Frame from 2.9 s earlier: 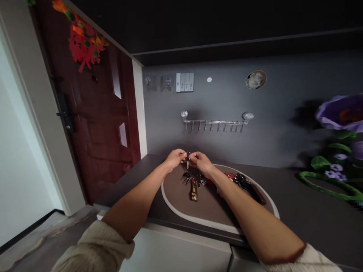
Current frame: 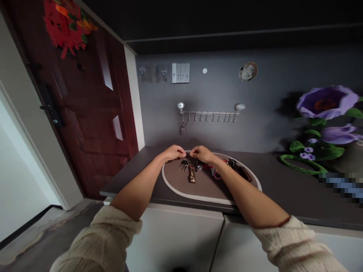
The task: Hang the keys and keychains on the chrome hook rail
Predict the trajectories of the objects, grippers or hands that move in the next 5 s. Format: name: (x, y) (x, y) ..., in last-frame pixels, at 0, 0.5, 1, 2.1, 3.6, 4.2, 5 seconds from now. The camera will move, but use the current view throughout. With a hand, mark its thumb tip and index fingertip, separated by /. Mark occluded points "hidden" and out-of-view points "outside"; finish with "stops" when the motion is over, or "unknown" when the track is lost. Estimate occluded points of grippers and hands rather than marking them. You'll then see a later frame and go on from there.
small black-headed key: hidden hidden (185, 159) (188, 150) (187, 126) stops
left hand: (186, 155)/(186, 156) (186, 161)/(183, 162) (186, 155)/(184, 157) (189, 144)/(188, 145) (187, 144)/(187, 146) (187, 144)/(187, 146) (189, 161)/(187, 162)
right hand: (191, 155)/(191, 156) (190, 159)/(190, 161) (189, 158)/(189, 161) (191, 145)/(190, 148) (191, 122)/(190, 121) (192, 126)/(191, 126) (194, 162)/(192, 164)

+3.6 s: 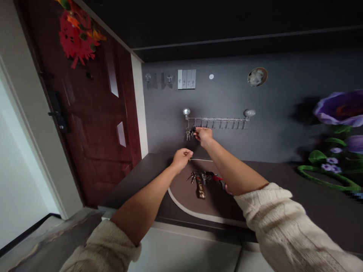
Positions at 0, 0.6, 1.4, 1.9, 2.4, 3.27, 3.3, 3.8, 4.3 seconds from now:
key bunch with bronze fob: (199, 186) (199, 186) (199, 186) (199, 183) (201, 176) (210, 151) (210, 150) (205, 140) (201, 140)
left hand: (194, 153)/(193, 154) (193, 153)/(193, 155) (196, 171)/(194, 173) (198, 166)/(196, 169) (198, 158)/(198, 160) (196, 153)/(196, 154) (196, 154)/(196, 154) (198, 155)/(199, 157) (199, 155)/(199, 156)
right hand: (197, 129)/(196, 128) (198, 133)/(197, 133) (201, 173)/(199, 175) (200, 170)/(201, 174) (201, 162)/(201, 163) (209, 141)/(209, 143) (209, 139)/(209, 142) (207, 128)/(205, 131) (203, 128)/(202, 131)

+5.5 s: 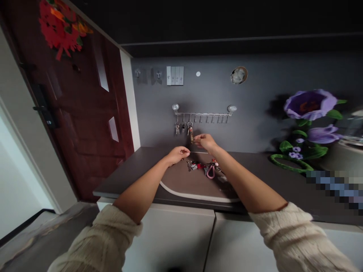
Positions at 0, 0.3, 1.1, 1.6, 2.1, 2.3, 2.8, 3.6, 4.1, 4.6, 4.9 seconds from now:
silver keys on a ring: (189, 165) (189, 165) (189, 158) (190, 152) (191, 151) (193, 148) (200, 130) (195, 126) (195, 128) stops
left hand: (190, 154)/(190, 153) (190, 161)/(191, 160) (188, 152)/(188, 154) (189, 147)/(188, 148) (192, 146)/(191, 146) (194, 143)/(193, 143) (191, 144)/(190, 146) (191, 143)/(191, 145) (190, 141)/(190, 144) (192, 147)/(192, 146) (194, 162)/(195, 159)
right hand: (194, 140)/(195, 139) (194, 154)/(193, 155) (191, 158)/(191, 158) (192, 150)/(191, 149) (193, 148)/(193, 149) (196, 145)/(195, 147) (202, 126)/(202, 127) (197, 122)/(196, 124) (198, 124)/(197, 126) (198, 136)/(197, 136) (197, 155)/(198, 157)

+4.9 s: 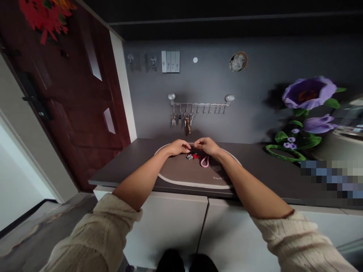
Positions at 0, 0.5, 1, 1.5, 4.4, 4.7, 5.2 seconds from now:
key with square black head: (191, 152) (190, 151) (189, 146) (190, 143) (198, 119) stops
left hand: (190, 152)/(191, 149) (190, 148)/(189, 149) (190, 140)/(189, 140) (191, 137)/(189, 137) (191, 130)/(191, 133) (191, 131)/(191, 132) (191, 145)/(193, 143)
right hand: (193, 145)/(194, 147) (192, 150)/(192, 151) (192, 145)/(191, 143) (192, 139)/(192, 140) (200, 117)/(199, 118) (200, 118)/(200, 119) (195, 135)/(196, 135)

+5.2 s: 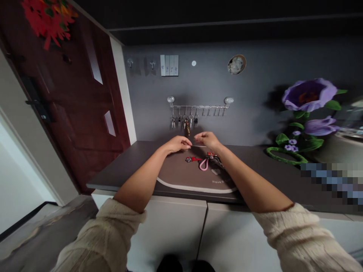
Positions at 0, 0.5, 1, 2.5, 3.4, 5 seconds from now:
red strap keychain with charm: (193, 159) (193, 159) (192, 154) (197, 143) (196, 141) (206, 122)
left hand: (190, 148)/(192, 146) (188, 160)/(191, 158) (191, 147)/(190, 146) (192, 137)/(191, 137) (195, 135)/(194, 135) (197, 135)/(196, 137)
right hand: (195, 137)/(196, 138) (194, 156)/(195, 157) (195, 151)/(194, 150) (197, 135)/(197, 136) (200, 134)/(198, 132) (206, 112)/(205, 113)

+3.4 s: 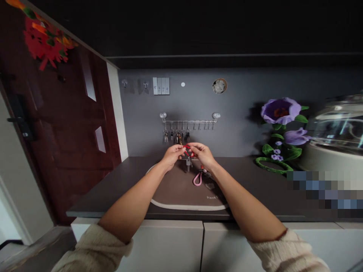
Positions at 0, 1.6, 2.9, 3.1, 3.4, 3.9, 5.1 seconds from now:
red strap keychain with charm: (188, 155) (197, 135) (194, 138) (194, 137) (194, 138) stops
right hand: (191, 148)/(189, 145) (195, 126)/(195, 127) (197, 128)/(196, 129) (197, 129)/(196, 130) (198, 130)/(196, 131) (199, 130)/(197, 132) (202, 170)/(200, 169)

